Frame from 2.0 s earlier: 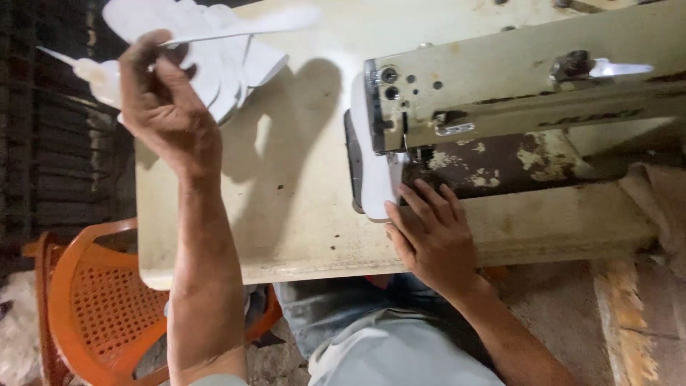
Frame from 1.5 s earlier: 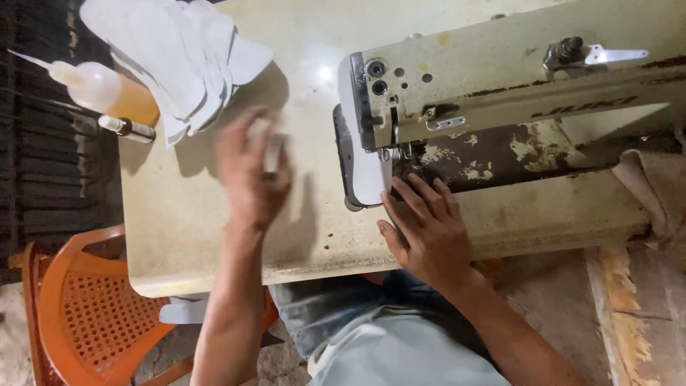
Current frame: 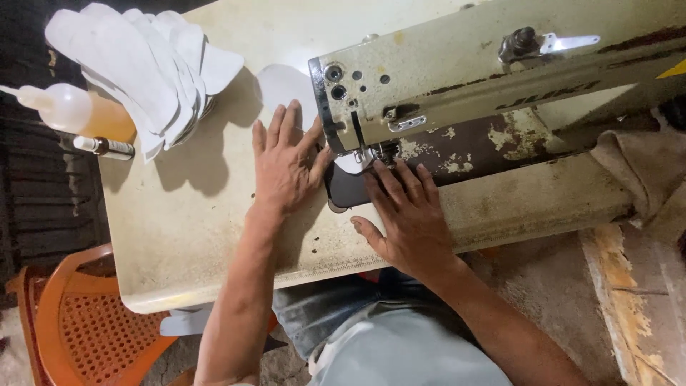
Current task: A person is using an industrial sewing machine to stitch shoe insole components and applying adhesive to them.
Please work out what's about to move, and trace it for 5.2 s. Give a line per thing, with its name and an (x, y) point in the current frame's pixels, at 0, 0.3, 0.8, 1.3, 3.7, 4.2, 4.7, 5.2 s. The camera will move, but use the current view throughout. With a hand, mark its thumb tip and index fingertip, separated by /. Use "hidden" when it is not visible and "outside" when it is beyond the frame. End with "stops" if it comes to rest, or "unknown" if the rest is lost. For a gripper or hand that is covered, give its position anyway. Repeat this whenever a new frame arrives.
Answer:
white insole: (309, 118) (296, 154) (334, 208) (364, 210) (370, 194) (368, 186) (359, 179) (355, 169)
left hand: (331, 150)/(327, 117) (324, 176)/(313, 150) (362, 248)/(347, 214) (407, 281)/(385, 243) (395, 274)/(372, 224) (389, 263)/(374, 226) (392, 250)/(376, 223) (382, 229)/(373, 210)
right hand: (352, 217)/(366, 179) (355, 218)/(370, 182) (367, 214)/(373, 182) (387, 203)/(382, 179) unknown

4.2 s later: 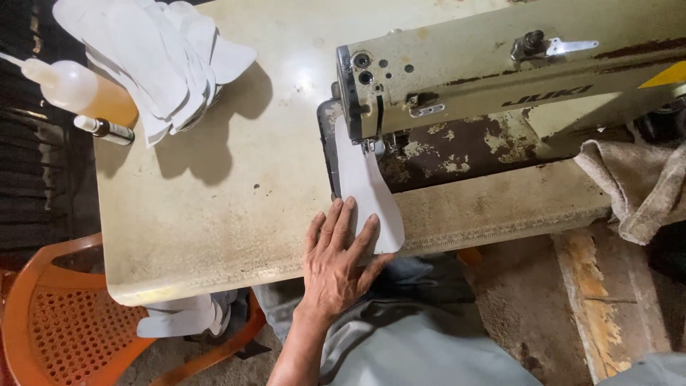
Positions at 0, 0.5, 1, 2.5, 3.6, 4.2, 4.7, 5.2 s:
white insole: (367, 184) (359, 177) (356, 167) (351, 158) (344, 75) stops
white insole: (176, 323) (176, 323) (176, 323) (176, 323) (167, 324) (176, 326) (79, 332) (317, 195)
left hand: (389, 255)/(376, 219) (392, 243)/(378, 216) (382, 223)/(375, 204) (351, 176)/(344, 153) (206, 313)/(199, 309) (205, 305)/(202, 305) outside/(83, 379) (352, 267)/(348, 252)

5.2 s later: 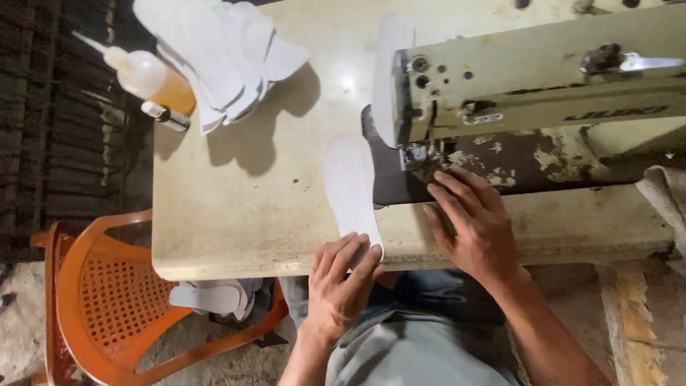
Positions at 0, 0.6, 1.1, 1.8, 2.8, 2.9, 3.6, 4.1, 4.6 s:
white insole: (352, 193) (354, 210) stops
squeeze bottle of amber liquid: (154, 80) (154, 80) (148, 79) (174, 118) (345, 170) (347, 171) (351, 167) (354, 171) (358, 171)
left hand: (381, 267)/(378, 251) (145, 109)/(97, 98) (168, 81)/(128, 69) (207, 139)/(154, 82) (336, 196)/(358, 137) (338, 193)/(359, 137) (349, 185)/(361, 138) (344, 194)/(366, 142) (348, 189)/(370, 141)
right hand: (428, 210)/(431, 186) (425, 209)/(426, 185) (426, 211)/(426, 186) (428, 206)/(429, 185) (440, 206)/(443, 186) stops

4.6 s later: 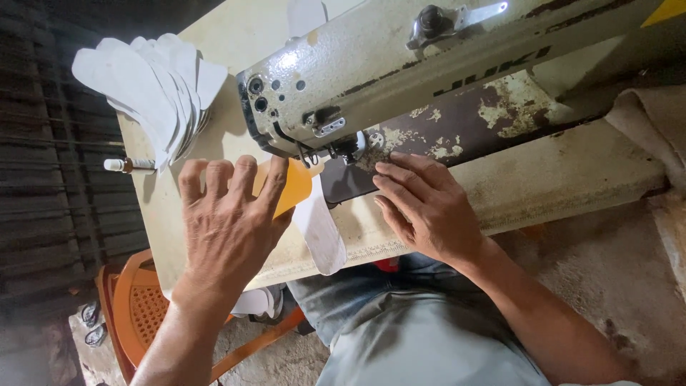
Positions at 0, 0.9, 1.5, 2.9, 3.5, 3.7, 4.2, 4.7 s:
squeeze bottle of amber liquid: (282, 186) (281, 190) (164, 275) (77, 215) (86, 218) (86, 221) (106, 215) (203, 132)
left hand: (281, 204)/(274, 158) (294, 209)/(272, 156) (219, 282)/(136, 220) (171, 198)/(75, 149) (171, 211)/(73, 160) (171, 207)/(74, 159) (165, 211)/(82, 165) (249, 168)/(120, 11)
right hand: (377, 199)/(375, 179) (379, 199)/(375, 178) (378, 204)/(372, 184) (379, 205)/(372, 184) (380, 205)/(373, 185) (380, 205)/(374, 185) (380, 206)/(374, 187) (489, 162)/(491, 138)

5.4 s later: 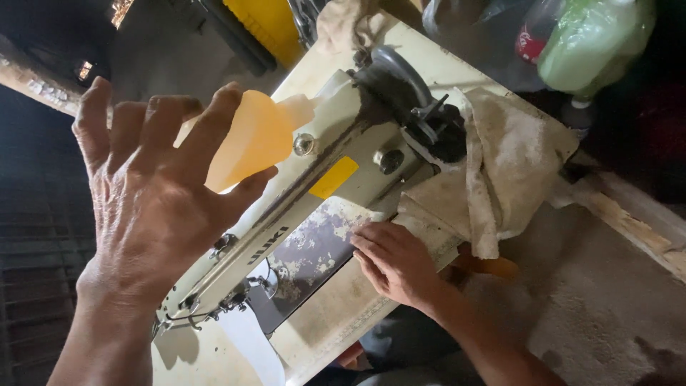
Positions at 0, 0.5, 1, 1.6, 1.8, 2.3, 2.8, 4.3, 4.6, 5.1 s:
squeeze bottle of amber liquid: (241, 139) (246, 126) (245, 123) (246, 122) (247, 121) (250, 131) (156, 290) outside stops
left hand: (268, 167)/(232, 91) (271, 152)/(243, 85) (270, 145)/(240, 80) (265, 152)/(241, 76) (268, 144)/(242, 76) (273, 153)/(236, 83) (157, 330)/(153, 253) outside/(208, 364) outside/(213, 365) outside/(219, 365)
right hand: (358, 255)/(352, 240) (359, 255)/(353, 240) (362, 254)/(355, 241) (361, 253)/(354, 240) (361, 252)/(354, 241) (361, 253)/(354, 240) (361, 254)/(352, 243) outside outside outside

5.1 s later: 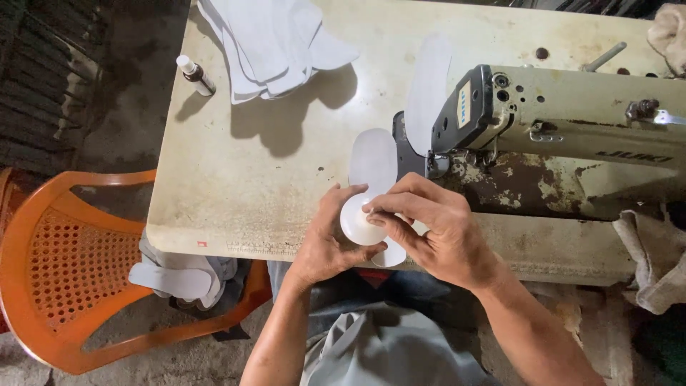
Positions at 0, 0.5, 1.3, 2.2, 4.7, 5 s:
squeeze bottle of amber liquid: (364, 219) (363, 219) (362, 215) (541, 283) (192, 133) (190, 136)
beige cloth rag: (656, 257) (656, 257) (684, 254) (551, 258) outside outside
left hand: (381, 253)/(364, 192) (382, 253)/(363, 192) (374, 241)/(349, 186) (532, 319)/(536, 245) (210, 138)/(175, 150) (219, 182)/(201, 170)
right hand: (375, 216)/(366, 209) (376, 214)/(363, 207) (680, 291)/(681, 293) (574, 307)/(595, 278) outside outside

